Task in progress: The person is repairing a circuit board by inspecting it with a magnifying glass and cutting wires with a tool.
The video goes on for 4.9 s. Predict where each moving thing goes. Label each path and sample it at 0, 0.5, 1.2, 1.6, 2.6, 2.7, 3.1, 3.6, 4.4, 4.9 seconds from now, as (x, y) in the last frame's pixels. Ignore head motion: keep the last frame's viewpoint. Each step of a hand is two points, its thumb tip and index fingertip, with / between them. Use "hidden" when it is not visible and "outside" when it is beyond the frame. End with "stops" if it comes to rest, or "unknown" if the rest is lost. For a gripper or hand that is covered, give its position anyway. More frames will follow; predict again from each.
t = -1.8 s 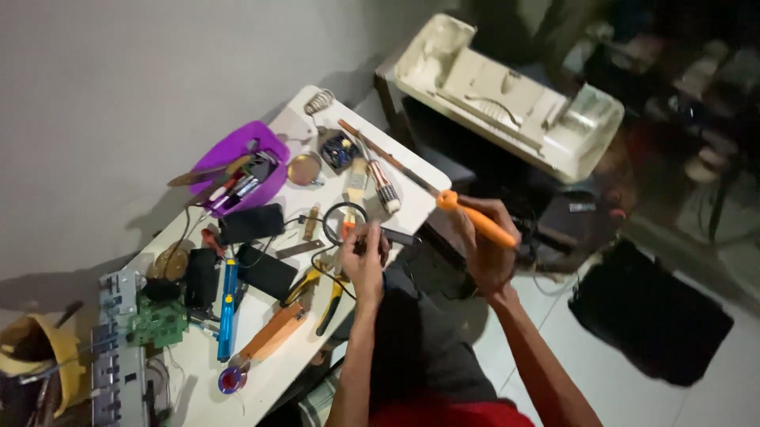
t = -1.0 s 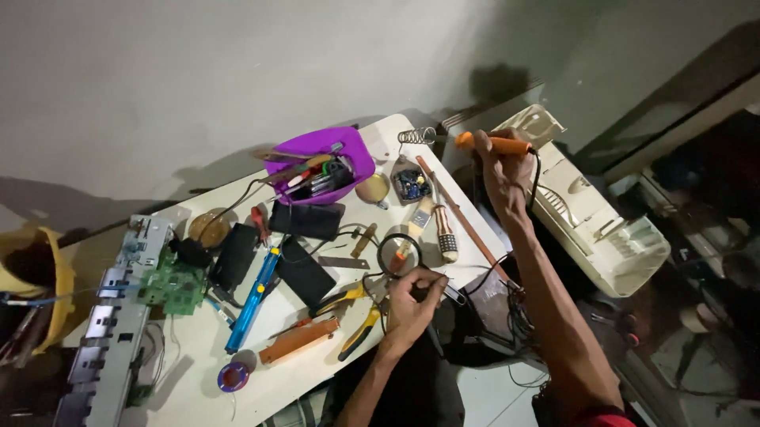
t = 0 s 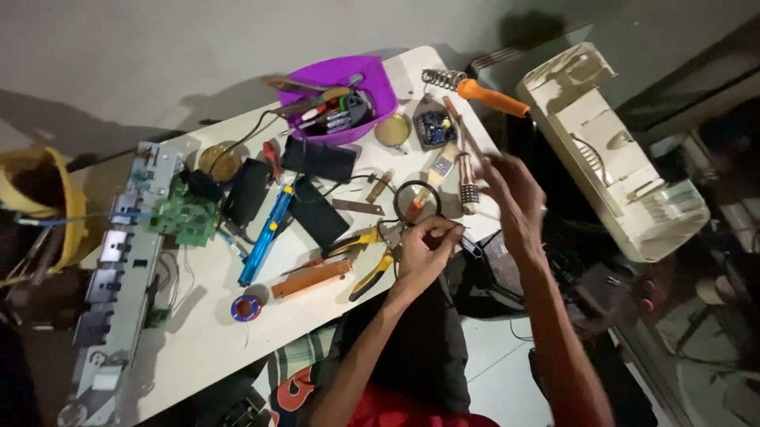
right hand: (486, 169)/(487, 155) (524, 271)/(519, 268) (563, 215)/(601, 201) (487, 234)/(499, 212) (497, 233)/(498, 231) (487, 238)/(490, 231) (487, 239)/(488, 243) (481, 238)/(484, 239) (483, 241)/(485, 240) (487, 242)/(491, 236)

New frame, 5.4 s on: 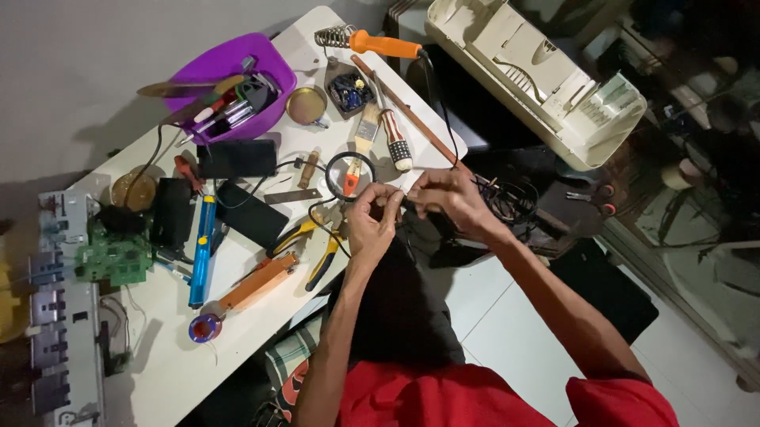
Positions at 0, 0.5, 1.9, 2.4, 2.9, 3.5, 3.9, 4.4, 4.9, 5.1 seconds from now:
thin black cable: (323, 229) (321, 229) (318, 227) (319, 228) (320, 230) (319, 230) (316, 232) (317, 231) (345, 231) (333, 230)
right hand: (412, 198)/(413, 205) (411, 192)/(408, 190) (419, 195)/(420, 187) (410, 197)/(413, 202) (408, 190)/(408, 194) (404, 190)/(408, 189) (412, 197)/(412, 197) (410, 193)/(408, 199) (402, 218)/(402, 205) (401, 218)/(401, 208)

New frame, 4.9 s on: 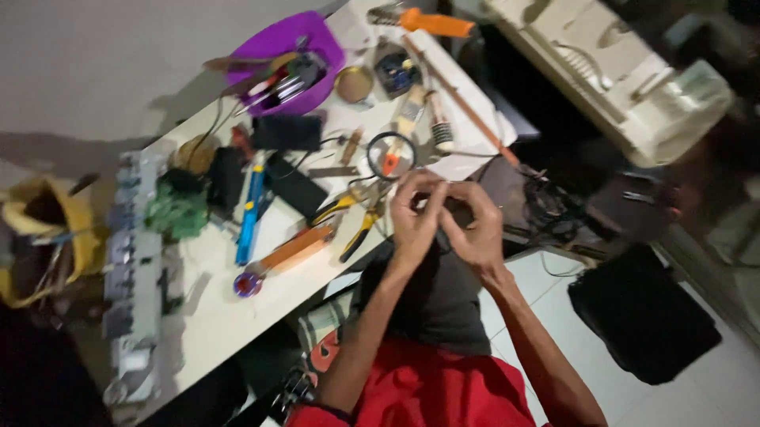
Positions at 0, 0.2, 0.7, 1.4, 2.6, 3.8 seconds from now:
copper-covered circuit board module: (294, 248) (294, 248) (317, 244) (322, 236) (425, 235) (422, 235)
left hand: (444, 183)/(442, 181) (437, 188)/(438, 182) (340, 243)/(319, 214) (336, 233)/(321, 222) (429, 230)/(417, 232) (427, 233)/(412, 232)
right hand: (441, 203)/(442, 189) (440, 203)/(440, 192) (449, 202)/(447, 198) (430, 213)/(433, 208) (444, 214)/(446, 211) (443, 213)/(445, 207)

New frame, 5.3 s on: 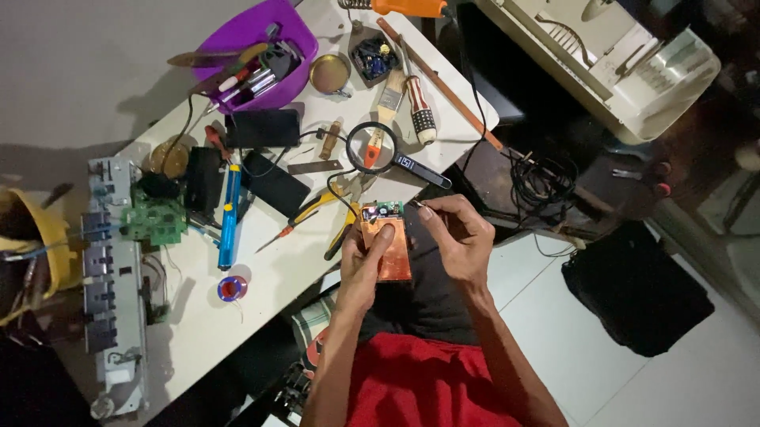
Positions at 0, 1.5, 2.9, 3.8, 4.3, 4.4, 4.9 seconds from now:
thin black cable: (343, 202) (346, 216) (349, 212) (360, 196) (361, 194) (362, 194) (356, 206)
copper-covered circuit board module: (387, 242) (294, 248) (288, 254) stops
left hand: (394, 225)/(378, 225) (305, 267)/(288, 213) (344, 257)/(346, 250) (372, 238)/(374, 230) (401, 235)/(408, 236) (405, 234)/(412, 234) (429, 230)/(438, 223)
right hand: (425, 209)/(424, 205) (399, 234)/(406, 220) (364, 244)/(360, 229) (464, 207)/(465, 206) (602, 179)/(602, 174) (627, 180)/(633, 167) (647, 189)/(657, 171)

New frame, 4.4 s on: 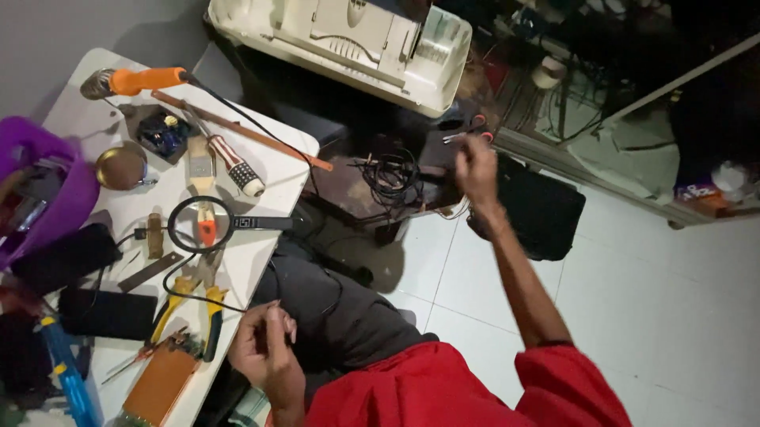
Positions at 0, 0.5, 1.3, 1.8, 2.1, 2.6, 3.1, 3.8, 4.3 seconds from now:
thin black cable: (208, 300) (210, 314) (208, 320) (215, 321) (216, 320) (215, 320) (213, 318) (218, 314) (220, 315)
red and black scissors: (470, 133) (470, 133) (438, 217) (325, 292) (328, 293) (328, 294) (328, 294) (313, 292) (313, 292)
left hand: (276, 312)/(283, 308) (299, 295)/(305, 283) (271, 297)/(277, 288) (286, 278)/(293, 269) (293, 274)/(300, 268) (298, 275)/(300, 269) (300, 278)/(304, 274) (293, 276)/(301, 281) (293, 272)/(301, 278)
right hand: (458, 153)/(455, 141) (481, 150)/(479, 132) (435, 201)/(435, 194) (323, 275)/(320, 278) (316, 278)/(321, 283) (313, 281)/(322, 286) (311, 284)/(320, 287) (305, 281)/(313, 284) (303, 279)/(308, 284)

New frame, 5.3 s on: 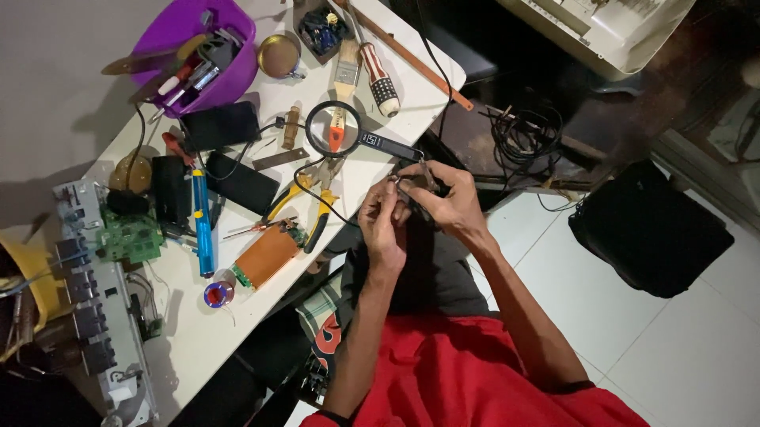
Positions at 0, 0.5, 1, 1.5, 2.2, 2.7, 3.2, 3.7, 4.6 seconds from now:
red and black scissors: (430, 186) (438, 185) (442, 187) (430, 196) (419, 210) (411, 208) (407, 208) (408, 205) (411, 200)
right hand: (407, 187)/(406, 177) (408, 186)/(408, 183) (414, 186)/(412, 181) (434, 169)/(415, 176) (415, 201)/(415, 192) (405, 198)/(406, 197) (401, 203)/(409, 207) (405, 199)/(408, 198) (406, 195)/(412, 192)

